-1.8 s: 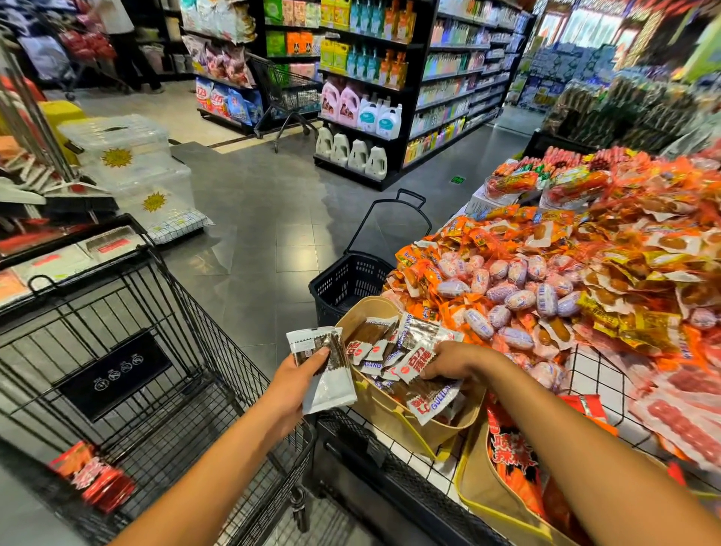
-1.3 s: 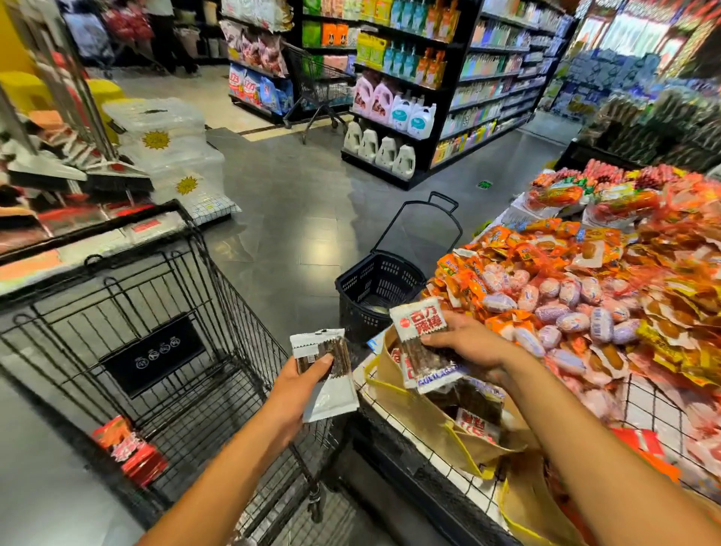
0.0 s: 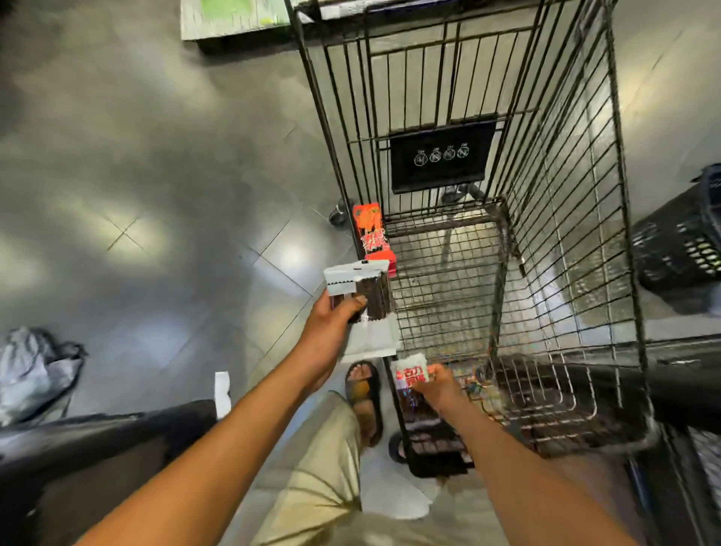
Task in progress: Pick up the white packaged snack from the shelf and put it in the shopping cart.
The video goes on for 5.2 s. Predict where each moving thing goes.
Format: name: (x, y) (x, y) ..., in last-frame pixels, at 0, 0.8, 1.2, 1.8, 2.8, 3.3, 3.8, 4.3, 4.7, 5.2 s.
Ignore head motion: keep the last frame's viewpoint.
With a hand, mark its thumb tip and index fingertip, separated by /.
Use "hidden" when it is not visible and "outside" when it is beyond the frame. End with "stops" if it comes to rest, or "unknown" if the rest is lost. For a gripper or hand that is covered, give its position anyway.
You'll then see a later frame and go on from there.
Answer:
white snack packets: (364, 310) (416, 309) (427, 379) (419, 397) hidden hidden hidden hidden hidden hidden
left hand: (360, 299)/(362, 290) (410, 302)/(403, 276) (393, 346)/(391, 289) (397, 337)/(389, 293) outside outside outside outside unknown
right hand: (416, 386)/(420, 373) (427, 306)/(424, 291) (432, 372)/(441, 364) (425, 395)/(438, 384) outside outside unknown

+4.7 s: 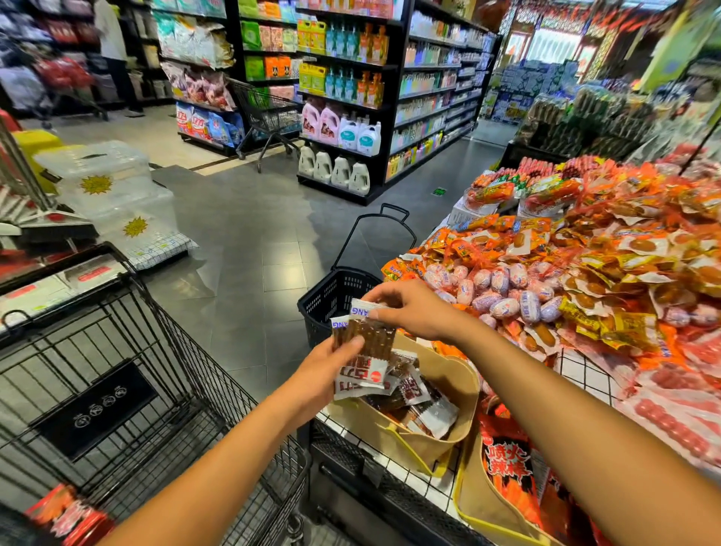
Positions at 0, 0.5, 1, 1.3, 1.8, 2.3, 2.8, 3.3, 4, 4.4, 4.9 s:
white snack packets: (360, 355) (302, 370) (314, 362) (322, 365) (291, 379) (230, 394) (83, 485) outside (42, 530) (114, 527) outside
white snack packet: hidden hidden hidden hidden (352, 377) (288, 336) (178, 409) outside outside outside hidden
left hand: (355, 342)/(364, 343) (302, 368)/(308, 364) (311, 359)/(323, 357) (320, 352)/(326, 351) (287, 367)/(293, 367) (227, 378)/(228, 379) (72, 476)/(82, 472) outside (45, 531)/(40, 516) outside/(49, 525) outside/(57, 542)
right hand: (371, 312)/(363, 306) (366, 379)/(351, 367) (373, 307)/(365, 308) (351, 325)/(348, 315) (349, 364)/(339, 358) (302, 324)/(297, 319) (195, 397)/(198, 393) outside (52, 512)/(46, 511) (120, 531)/(121, 515) outside

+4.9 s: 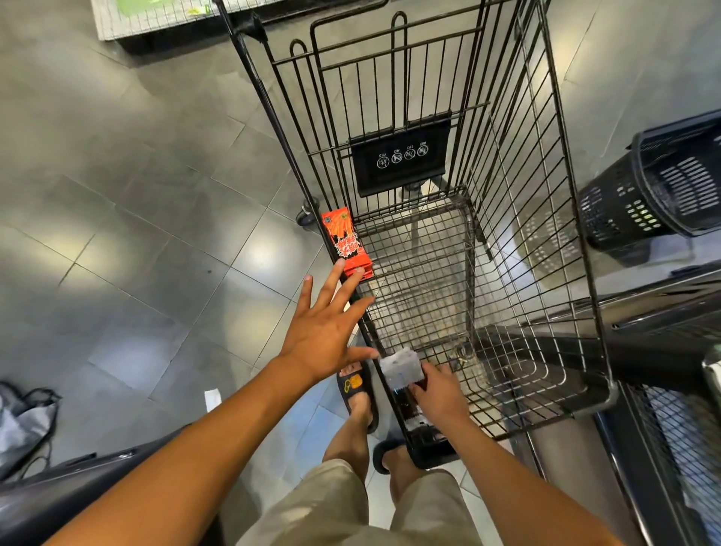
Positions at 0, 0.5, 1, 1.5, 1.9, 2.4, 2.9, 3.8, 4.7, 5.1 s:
left hand: (379, 350)/(368, 293) (387, 345)/(386, 306) (639, 439)/(669, 384) outside outside outside outside outside outside outside
right hand: (414, 387)/(417, 370) (437, 384)/(440, 375) (701, 462)/(695, 435) outside outside outside outside outside outside outside

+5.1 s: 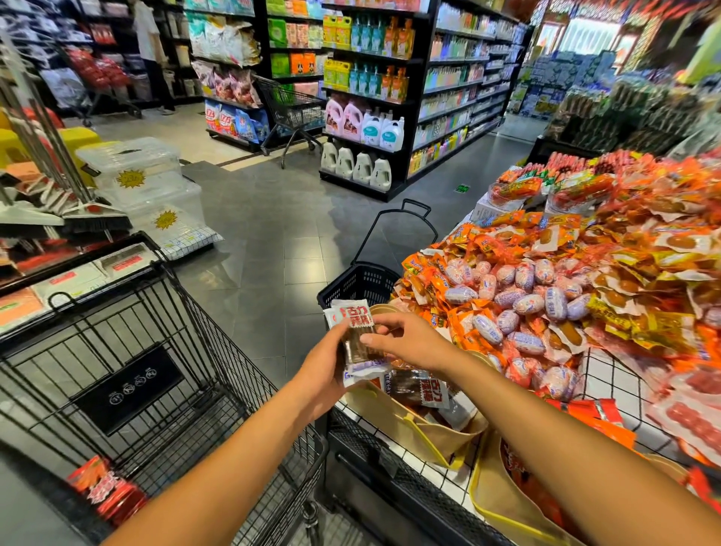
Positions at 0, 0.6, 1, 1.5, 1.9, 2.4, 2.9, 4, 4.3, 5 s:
white snack packets: (357, 341) (355, 345) (355, 345) (339, 351) (236, 367) (102, 460) (100, 499) (162, 461) (236, 512) (212, 526)
white snack packets: (419, 388) (407, 383) (447, 357) (440, 394) (321, 321) (232, 429) (250, 528) (175, 507) (175, 507) hidden
left hand: (347, 324)/(370, 327) (358, 344)/(364, 336) (356, 345)/(362, 338) (341, 355)/(346, 341) (242, 371)/(246, 362) (102, 466)/(100, 448) (98, 507)/(94, 493) (131, 490)/(120, 465) (123, 520)/(122, 502) (121, 528)/(127, 504)
right hand: (363, 341)/(360, 325) (399, 391)/(396, 363) (434, 347)/(440, 340) (426, 380)/(424, 354) (326, 311)/(319, 296) (214, 427)/(226, 407) (239, 518)/(242, 504) (181, 457)/(177, 452) (248, 513)/(243, 511) (236, 506)/(238, 504)

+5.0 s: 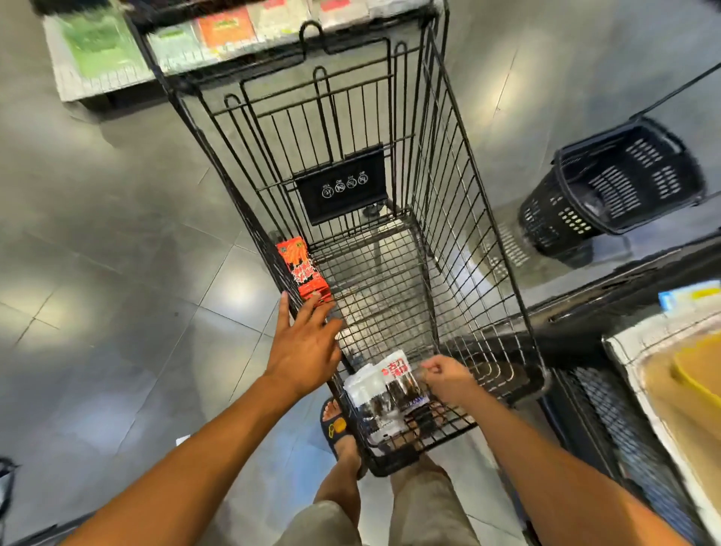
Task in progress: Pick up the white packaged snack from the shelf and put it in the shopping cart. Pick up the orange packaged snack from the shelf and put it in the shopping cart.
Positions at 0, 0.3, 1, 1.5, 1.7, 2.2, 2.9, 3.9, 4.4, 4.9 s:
left hand: (337, 350)/(342, 327) (368, 366)/(383, 344) outside outside outside outside outside outside outside outside
right hand: (424, 375)/(423, 370) (472, 382)/(470, 372) outside outside outside outside outside outside outside outside

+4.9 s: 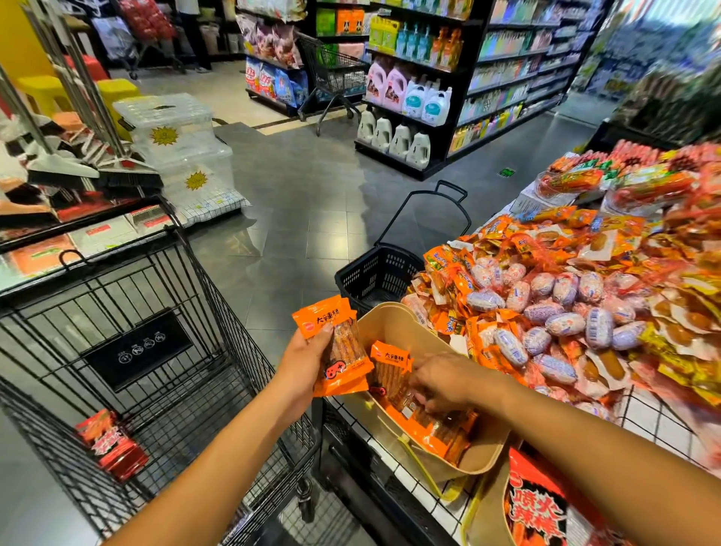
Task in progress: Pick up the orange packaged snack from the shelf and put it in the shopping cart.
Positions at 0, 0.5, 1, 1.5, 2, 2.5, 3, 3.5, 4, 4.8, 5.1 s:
orange snack packets: (333, 346) (314, 345) (164, 373) (86, 383) (123, 369) (144, 373) (145, 369) (184, 358) (211, 364) stops
orange snack packet: (419, 410) (404, 357) (223, 312) (163, 340) (201, 358) (210, 361) (180, 347) hidden hidden hidden hidden
left hand: (329, 325)/(336, 323) (309, 327)/(314, 323) (153, 354)/(162, 350) (72, 373)/(80, 369) (122, 360)/(121, 361) (139, 370)/(142, 367) (153, 369)/(147, 364) (107, 370)/(95, 352) (72, 380)/(70, 375) stops
right hand: (430, 409)/(424, 398) (411, 355)/(417, 341) (244, 297)/(234, 301) (168, 338)/(172, 347) (199, 368)/(212, 358) (213, 370)/(218, 360) (143, 393)/(151, 351) (174, 377)/(192, 343) (202, 380)/(217, 349) (205, 394)/(198, 385) (197, 397)/(203, 377)

